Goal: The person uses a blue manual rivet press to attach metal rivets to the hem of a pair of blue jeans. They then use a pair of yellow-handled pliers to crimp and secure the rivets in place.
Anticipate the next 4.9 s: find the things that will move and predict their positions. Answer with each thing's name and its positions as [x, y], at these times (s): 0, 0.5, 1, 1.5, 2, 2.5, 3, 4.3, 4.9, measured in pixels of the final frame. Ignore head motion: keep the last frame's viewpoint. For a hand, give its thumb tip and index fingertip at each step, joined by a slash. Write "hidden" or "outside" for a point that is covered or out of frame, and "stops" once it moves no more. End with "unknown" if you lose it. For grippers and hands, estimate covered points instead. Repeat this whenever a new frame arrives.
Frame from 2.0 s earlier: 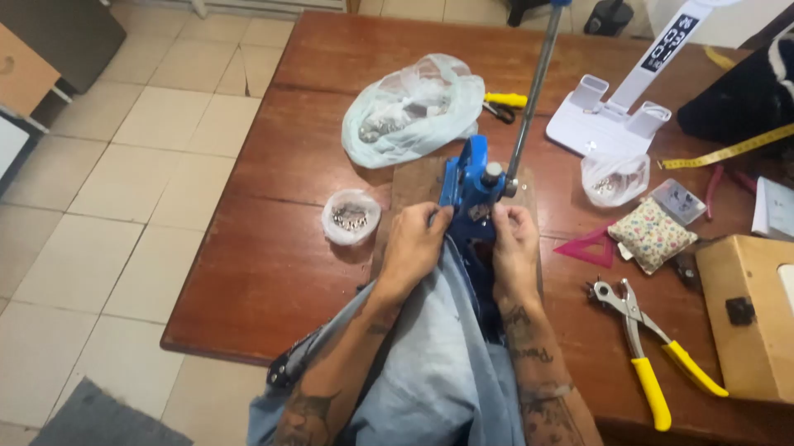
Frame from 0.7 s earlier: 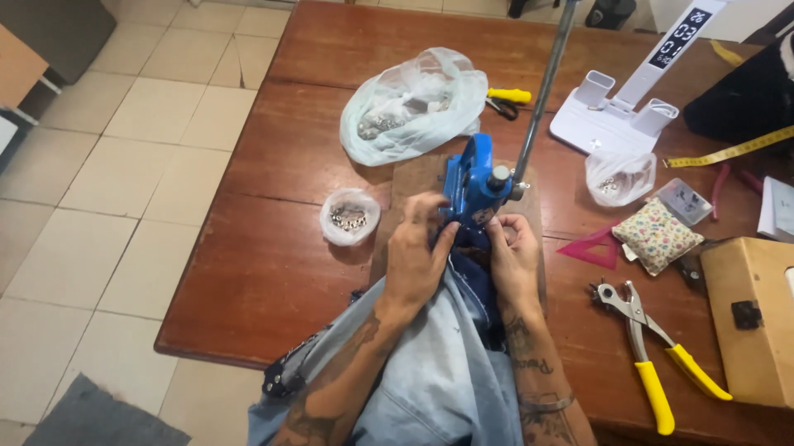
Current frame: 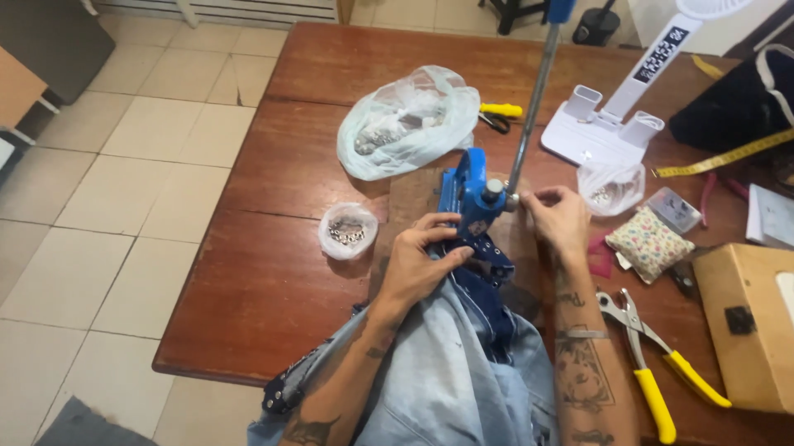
blue denim jeans: [440, 365] [437, 367] [433, 368] [431, 367] [431, 356] [431, 355] [397, 336] [438, 359] [433, 390]
blue rivet press's metal lever with blue grip: [542, 77] [542, 77] [542, 77] [542, 77] [542, 77] [545, 92] [512, 303] [530, 70] [530, 92]
left hand: [469, 252]/[467, 234] [471, 249]/[469, 230] [472, 252]/[466, 229] [470, 252]/[465, 228] [445, 205]/[427, 153] outside/[612, 9] [510, 441]/[569, 434] outside [421, 285]/[422, 279]
right hand: [520, 193]/[538, 194] [489, 233]/[493, 227] [468, 245]/[473, 243] [467, 245]/[472, 239] [462, 245]/[470, 237] [464, 242]/[467, 236] [469, 246]/[485, 246] [472, 225]/[469, 226] [496, 256]/[487, 262]

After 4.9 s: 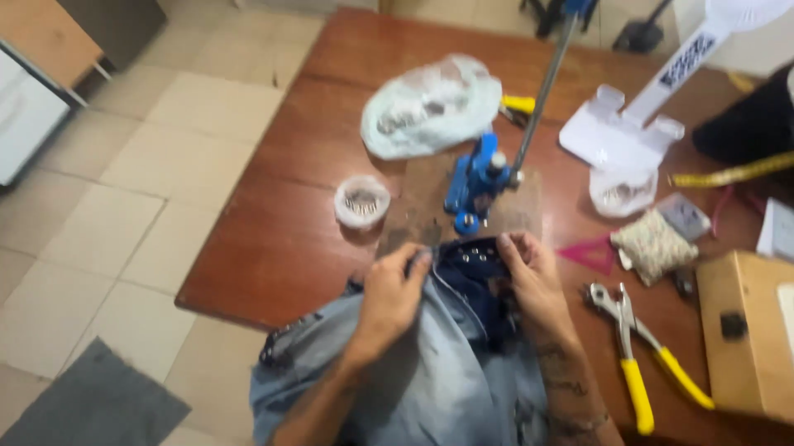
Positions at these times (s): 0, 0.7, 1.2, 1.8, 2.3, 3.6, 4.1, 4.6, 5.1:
blue denim jeans: [428, 353] [410, 396] [402, 412] [417, 380] [411, 367] [419, 363] stops
left hand: [428, 255]/[429, 251] [468, 292]/[431, 294] [406, 310]/[419, 303] [419, 268]/[423, 278] [429, 273]/[427, 277] [428, 264]/[429, 282] [420, 267]/[425, 280] [430, 256]/[442, 266] [451, 275]/[444, 275]
right hand: [502, 237]/[493, 243] [482, 280]/[483, 283] [509, 275]/[503, 273] [499, 274]/[495, 272] [387, 232]/[375, 210] [482, 227]/[490, 227] [470, 227]/[480, 220] [468, 273]/[463, 263] [477, 265]/[472, 266]

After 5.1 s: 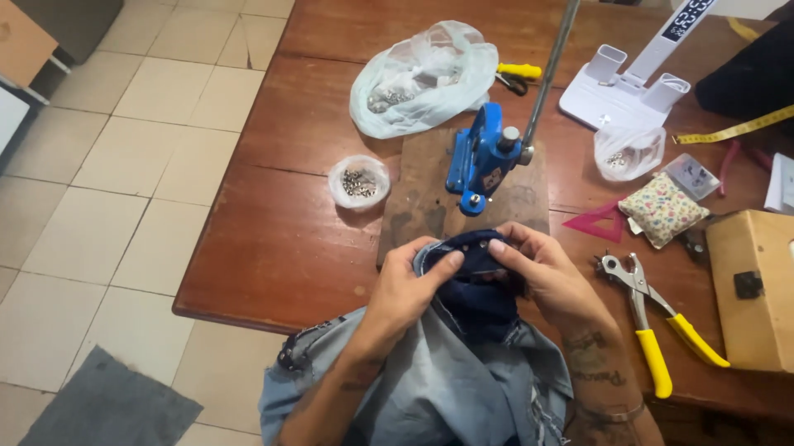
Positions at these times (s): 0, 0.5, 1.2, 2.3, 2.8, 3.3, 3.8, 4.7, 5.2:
blue denim jeans: [434, 353] [439, 319] [438, 309] [436, 316] [447, 313] [452, 315] [449, 311] [444, 318] [439, 314]
left hand: [462, 256]/[453, 256] [460, 203]/[458, 214] [461, 190]/[456, 202] [477, 200]/[475, 188] stops
right hand: [488, 242]/[482, 244] [477, 202]/[475, 211] [476, 186]/[474, 193] [484, 201]/[486, 206] [538, 157]/[546, 148] [545, 148]/[554, 149] [524, 159]/[528, 155] [490, 184]/[495, 182] [479, 192]/[484, 190]

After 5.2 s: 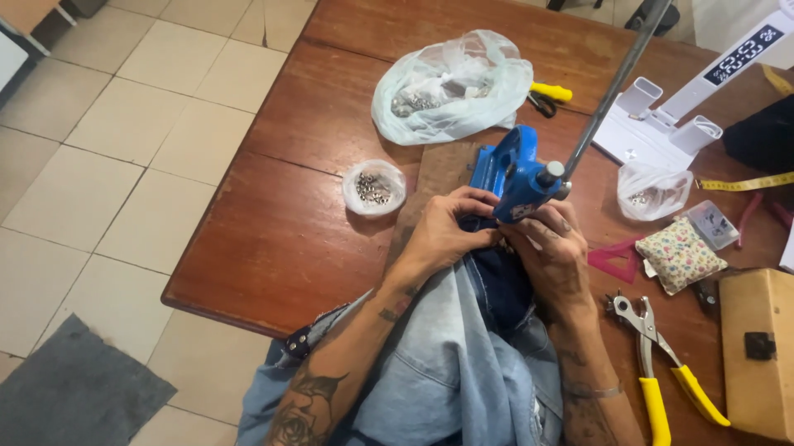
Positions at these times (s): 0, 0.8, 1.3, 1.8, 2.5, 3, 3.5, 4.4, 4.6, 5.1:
blue denim jeans: [447, 347] [449, 346] [449, 344] [447, 355] [421, 327] [445, 369] [451, 349] [448, 346] [452, 351] [424, 408]
blue rivet press's metal lever with blue grip: [620, 77] [620, 77] [620, 77] [587, 175] [539, 311] hidden hidden [580, 178] stops
left hand: [502, 237]/[500, 217] [499, 237]/[500, 216] [544, 37]/outside [785, 146]/[769, 142] outside outside/[753, 232] unknown
right hand: [503, 225]/[509, 224] [490, 232]/[504, 219] [498, 233]/[497, 223] [495, 234]/[500, 226] [500, 238]/[544, 246] [538, 217]/[527, 205] [519, 231]/[508, 224] [526, 210]/[533, 201] [521, 219]/[529, 204] [538, 330]/[557, 318]

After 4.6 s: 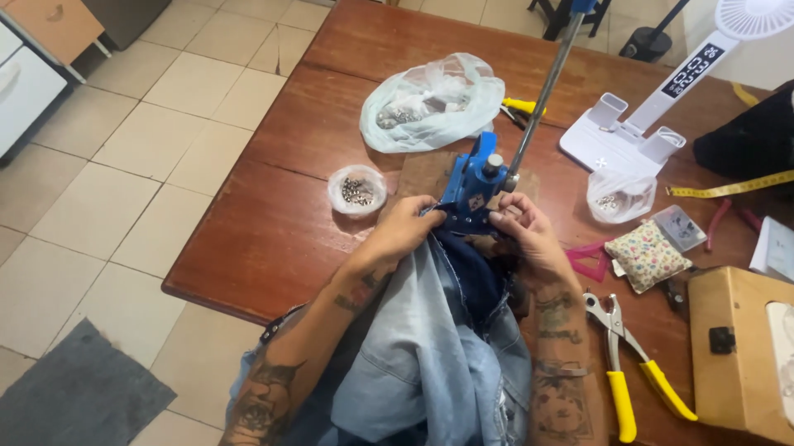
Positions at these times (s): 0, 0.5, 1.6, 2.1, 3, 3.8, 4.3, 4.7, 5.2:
blue denim jeans: [428, 341] [387, 377] [363, 418] [364, 424] [385, 397] [390, 384] [385, 391] [382, 387] [377, 387]
yellow-handled punch pliers: [628, 358] [628, 358] [628, 358] [628, 358] [628, 358] [641, 386] outside outside outside
left hand: [449, 214]/[447, 214] [363, 311]/[360, 301] [294, 347]/[306, 330] [314, 362]/[336, 342] [418, 332]/[415, 312] [415, 357]/[410, 358] [409, 360]/[402, 350] [410, 357]/[403, 358] [403, 354]/[400, 353]
right hand: [491, 215]/[500, 202] [501, 314]/[516, 300] [418, 374]/[415, 353] [406, 356]/[395, 340] [550, 344]/[558, 314] [607, 403]/[617, 395] outside outside outside

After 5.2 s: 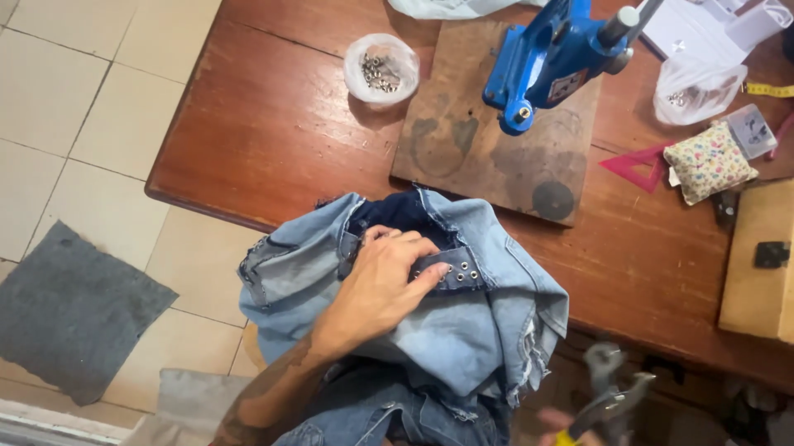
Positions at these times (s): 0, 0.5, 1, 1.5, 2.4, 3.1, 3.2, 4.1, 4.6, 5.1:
blue denim jeans: [416, 304] [415, 308] [411, 295] [413, 291] [420, 301] [427, 302] [426, 300] [423, 280] [416, 272] [418, 273]
yellow-handled punch pliers: [602, 406] [555, 233] [501, 212] [492, 213] [501, 415] [488, 415] [485, 411] [491, 331] [488, 315] [491, 317]
left hand: [446, 270]/[439, 269] [450, 267]/[445, 264] [444, 262]/[434, 268] [441, 266]/[447, 261] [450, 263]/[441, 269] [404, 236]/[414, 235] [410, 237]/[416, 237] [454, 272]/[445, 255] [453, 268]/[453, 249] [454, 264]/[444, 270]
right hand: [586, 406]/[563, 401] [591, 223]/[570, 173] [549, 212]/[508, 180] [542, 213]/[512, 172] [487, 421]/[492, 424] [457, 437]/[472, 405] [459, 435]/[474, 404] [480, 380]/[463, 367] [479, 368]/[458, 364] [482, 370]/[463, 363]

